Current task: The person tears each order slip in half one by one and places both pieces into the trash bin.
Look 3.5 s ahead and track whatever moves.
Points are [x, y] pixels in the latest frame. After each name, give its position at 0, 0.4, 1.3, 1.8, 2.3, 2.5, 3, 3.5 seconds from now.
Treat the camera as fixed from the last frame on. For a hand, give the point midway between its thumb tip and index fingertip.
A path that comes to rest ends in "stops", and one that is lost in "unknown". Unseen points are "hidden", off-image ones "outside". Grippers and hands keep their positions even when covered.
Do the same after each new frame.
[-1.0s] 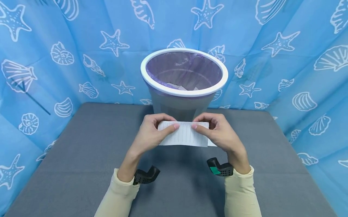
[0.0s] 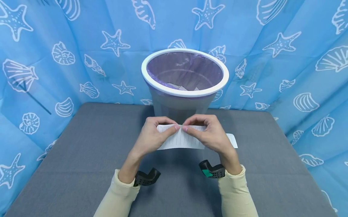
white lined order slip: [181, 137] [179, 138] [178, 135] [176, 133] [171, 130] [165, 132] [158, 129] [153, 85]
left hand: [182, 128] [182, 126] [180, 124] [178, 123] [175, 121] [174, 120] [168, 115] [167, 69]
right hand: [186, 129] [185, 128] [185, 126] [188, 125] [194, 125] [200, 124] [205, 118] [219, 74]

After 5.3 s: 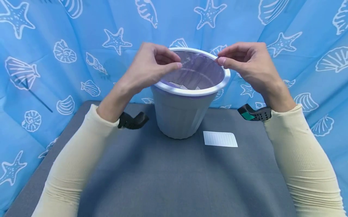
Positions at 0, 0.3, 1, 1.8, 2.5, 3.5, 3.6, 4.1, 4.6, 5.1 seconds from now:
white lined order slip: [220, 139] [220, 139] [220, 139] [220, 139] [223, 140] [217, 142] [213, 140] [193, 137] [184, 130] [183, 131]
left hand: [183, 65] [174, 91] [170, 119] [193, 138] [219, 138] [215, 135] [212, 134] [192, 128] [182, 123] [182, 123]
right hand: [221, 60] [230, 82] [218, 119] [229, 129] [228, 137] [224, 133] [223, 133] [208, 131] [199, 123] [193, 125]

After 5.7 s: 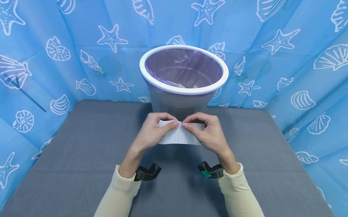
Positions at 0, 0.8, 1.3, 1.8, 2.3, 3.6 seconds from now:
white lined order slip: [180, 134] [177, 133] [177, 131] [173, 129] [167, 124] [144, 36]
left hand: [182, 124] [180, 121] [179, 120] [176, 118] [167, 113] [152, 19]
right hand: [187, 125] [187, 125] [188, 125] [191, 124] [196, 123] [240, 33]

